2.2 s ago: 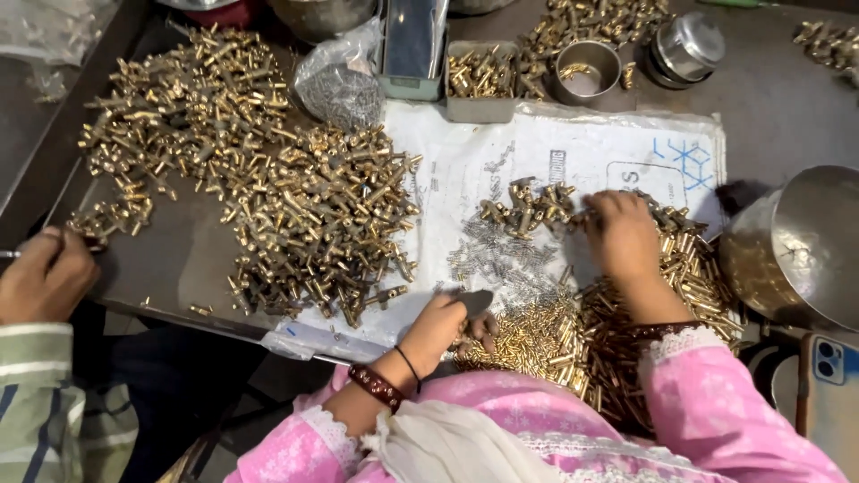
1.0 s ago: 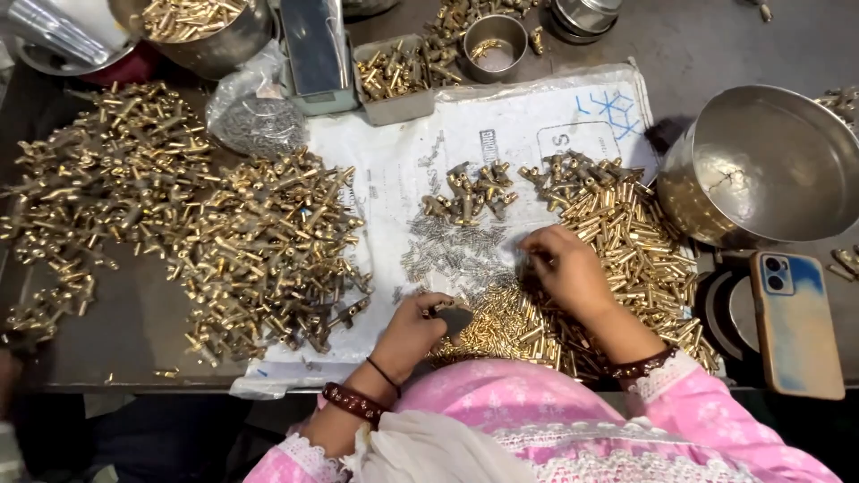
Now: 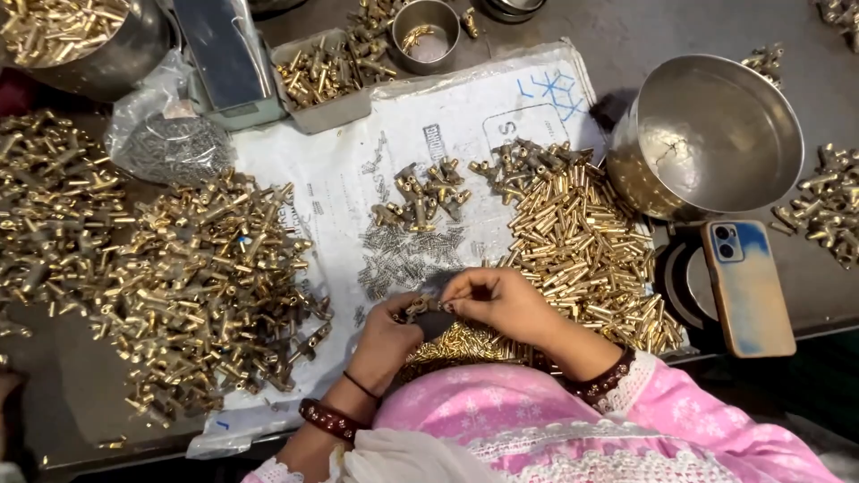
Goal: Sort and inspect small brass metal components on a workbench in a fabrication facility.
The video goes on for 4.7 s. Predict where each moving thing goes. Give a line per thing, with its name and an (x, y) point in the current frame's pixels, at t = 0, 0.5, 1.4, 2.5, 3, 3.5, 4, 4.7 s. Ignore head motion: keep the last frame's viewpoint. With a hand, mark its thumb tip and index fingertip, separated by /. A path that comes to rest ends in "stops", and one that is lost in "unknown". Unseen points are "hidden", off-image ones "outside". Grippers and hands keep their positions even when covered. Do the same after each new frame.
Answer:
handful of brass valve fittings: (424, 307) (428, 307) (431, 312) (420, 308) (429, 301) (433, 310) (433, 312) (406, 311)
left hand: (424, 330)/(431, 301) (426, 329)/(439, 305) (433, 326)/(443, 298) (430, 327)/(445, 301) (428, 326)/(441, 298) (445, 325)/(459, 307) (443, 331)/(459, 313) (405, 285)/(428, 302)
right hand: (456, 311)/(445, 302) (461, 305)/(450, 288) (451, 313)/(447, 292) (521, 219)/(515, 211) (455, 288)/(451, 280) (453, 291)/(440, 283) (452, 301)/(442, 289) (535, 198)/(531, 192)

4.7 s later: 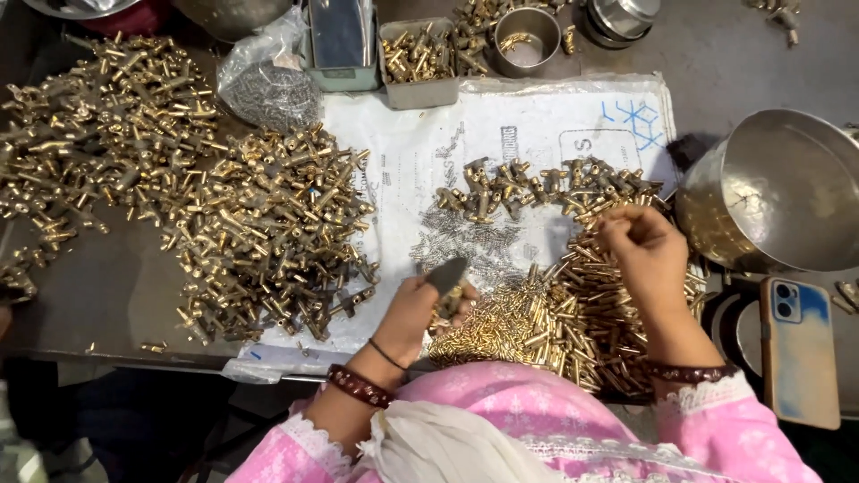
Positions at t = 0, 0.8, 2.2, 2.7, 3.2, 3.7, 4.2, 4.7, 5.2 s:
handful of brass valve fittings: (450, 303) (443, 293) (460, 314) (386, 259) hidden hidden hidden hidden hidden
small heap of dark brass fittings: (597, 181) (597, 181) (597, 181) (597, 181) (597, 181) (597, 181) (597, 181) (555, 163) (525, 182)
left hand: (455, 277)/(473, 299) (429, 267)/(460, 279) (456, 267)/(486, 292) (361, 226)/(401, 244) (321, 213)/(299, 172) (323, 207)/(297, 176) (322, 224)/(303, 172) (427, 261)/(428, 212) (410, 243)/(417, 208)
right hand: (603, 222)/(600, 215) (502, 281)/(499, 275) (495, 305)/(493, 300) (605, 323)/(600, 314) (627, 309)/(621, 293) (627, 312)/(623, 293) (621, 312)/(637, 284) (578, 140)/(589, 136) (536, 197)/(542, 171)

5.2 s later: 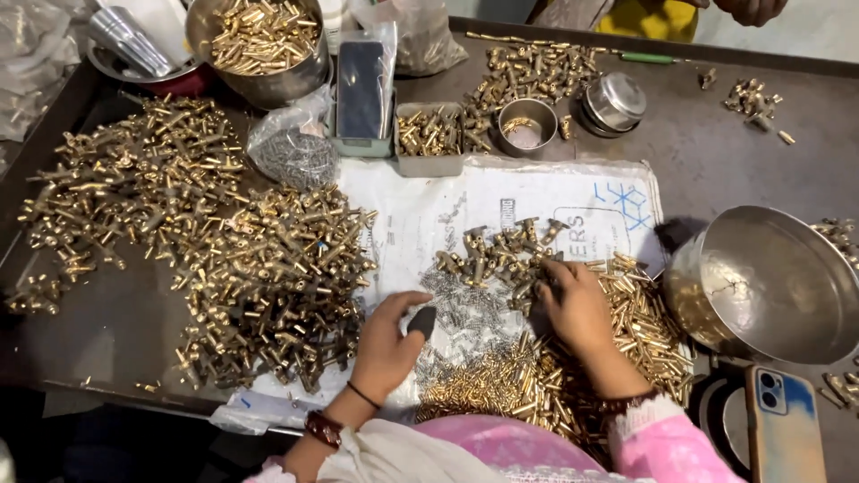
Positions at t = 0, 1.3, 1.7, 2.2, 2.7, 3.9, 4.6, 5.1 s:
handful of brass valve fittings: hidden hidden hidden hidden hidden (446, 341) (468, 374) (475, 344)
left hand: (413, 327)/(422, 293) (398, 371)/(395, 357) (385, 387)/(405, 370) (382, 368)/(396, 341) (322, 402)/(332, 366) (454, 357)/(473, 328) (488, 386)/(496, 377) (478, 363)/(497, 350)
right hand: (539, 287)/(546, 261) (472, 347)/(469, 337) (446, 359)/(441, 348) (434, 400)/(426, 388) (457, 414)/(447, 402) (564, 365)/(564, 353) (540, 304)/(537, 302) (508, 334)/(504, 315)

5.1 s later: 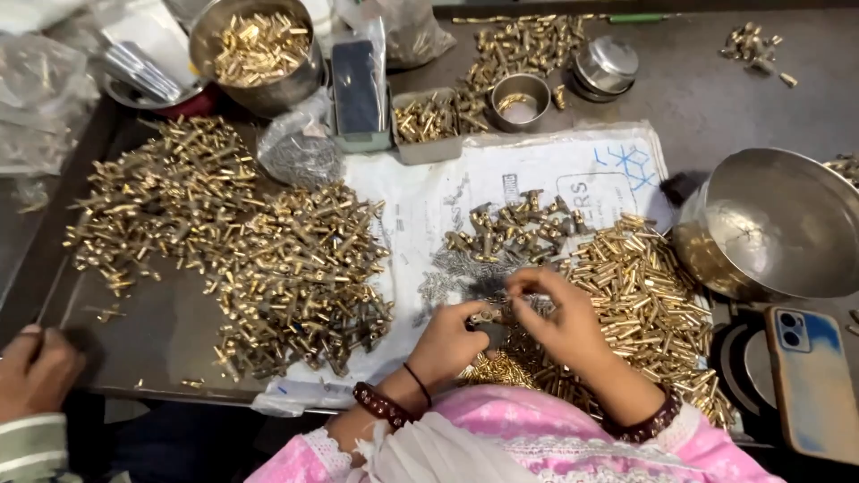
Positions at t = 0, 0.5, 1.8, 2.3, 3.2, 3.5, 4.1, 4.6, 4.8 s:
handful of brass valve fittings: (486, 315) (483, 318) (480, 315) (489, 335) (448, 324) (449, 327) (442, 330) (451, 323) (458, 328)
left hand: (490, 334)/(508, 320) (490, 343)/(501, 333) (487, 334)/(493, 323) (495, 360)/(514, 348) (446, 306)/(462, 312) (448, 311)/(465, 312) (437, 309)/(459, 324) (441, 307)/(462, 325) (447, 306)/(467, 314)
right hand: (516, 302)/(511, 284) (496, 321)/(494, 310) (503, 315)/(496, 303) (504, 325)/(493, 323) (484, 312)/(482, 302) (485, 311)/(488, 303) (493, 311)/(490, 303) (483, 315)/(483, 304) (467, 320)/(467, 308)

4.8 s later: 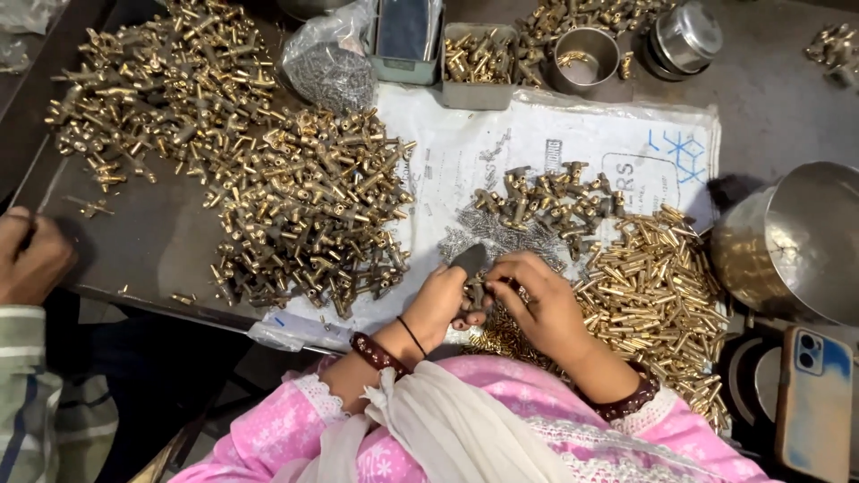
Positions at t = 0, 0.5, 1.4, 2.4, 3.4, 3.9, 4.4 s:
left hand: (466, 268)/(486, 280) (480, 279)/(497, 284) (490, 275)/(504, 286) (490, 306)/(510, 285) (484, 306)/(496, 293) (477, 300)/(489, 290) (482, 302)/(493, 297)
right hand: (493, 287)/(495, 274) (504, 298)/(507, 286) (529, 268)/(528, 262) (583, 237)/(581, 226) (616, 240)/(615, 230) (577, 259)/(571, 253) (579, 271)/(582, 246)

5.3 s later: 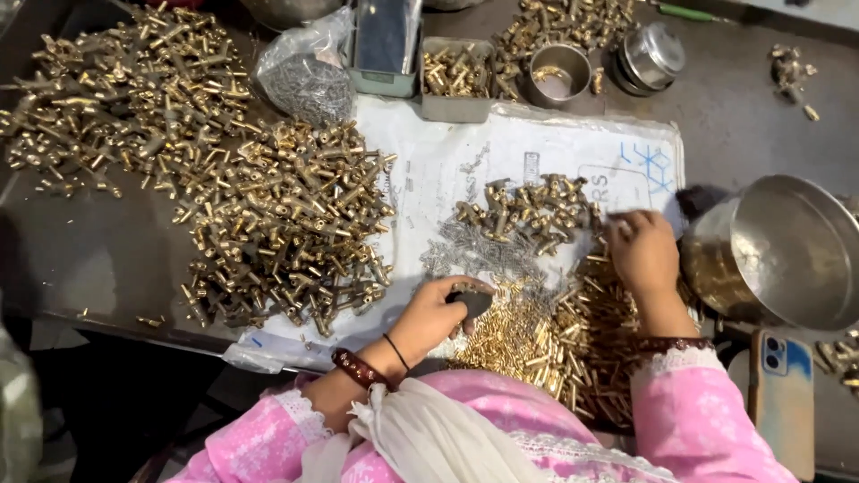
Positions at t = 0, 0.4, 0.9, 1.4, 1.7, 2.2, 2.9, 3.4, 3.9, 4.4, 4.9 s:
handful of brass valve fittings: (467, 290) (463, 289) (463, 292) (483, 297) (486, 307) (481, 306) (486, 316) (459, 322) (454, 311) (456, 319) (464, 339)
left hand: (468, 308)/(491, 291) (472, 306)/(490, 292) (473, 307)/(488, 296) (476, 309)/(489, 298) (480, 328)/(500, 315) (489, 341)/(505, 323) (494, 338)/(507, 328) (467, 293)/(482, 309) (445, 289)/(469, 311) (453, 294)/(470, 301) (481, 324)/(483, 348)
right hand: (612, 228)/(614, 219) (599, 245)/(608, 228) (590, 241)/(611, 239) (517, 296)/(512, 286) (511, 298)/(503, 293) (498, 305)/(514, 305) (495, 312)/(502, 306) (522, 284)/(519, 278) (500, 295)/(501, 283) (474, 312)/(476, 298) (557, 248)/(557, 239)

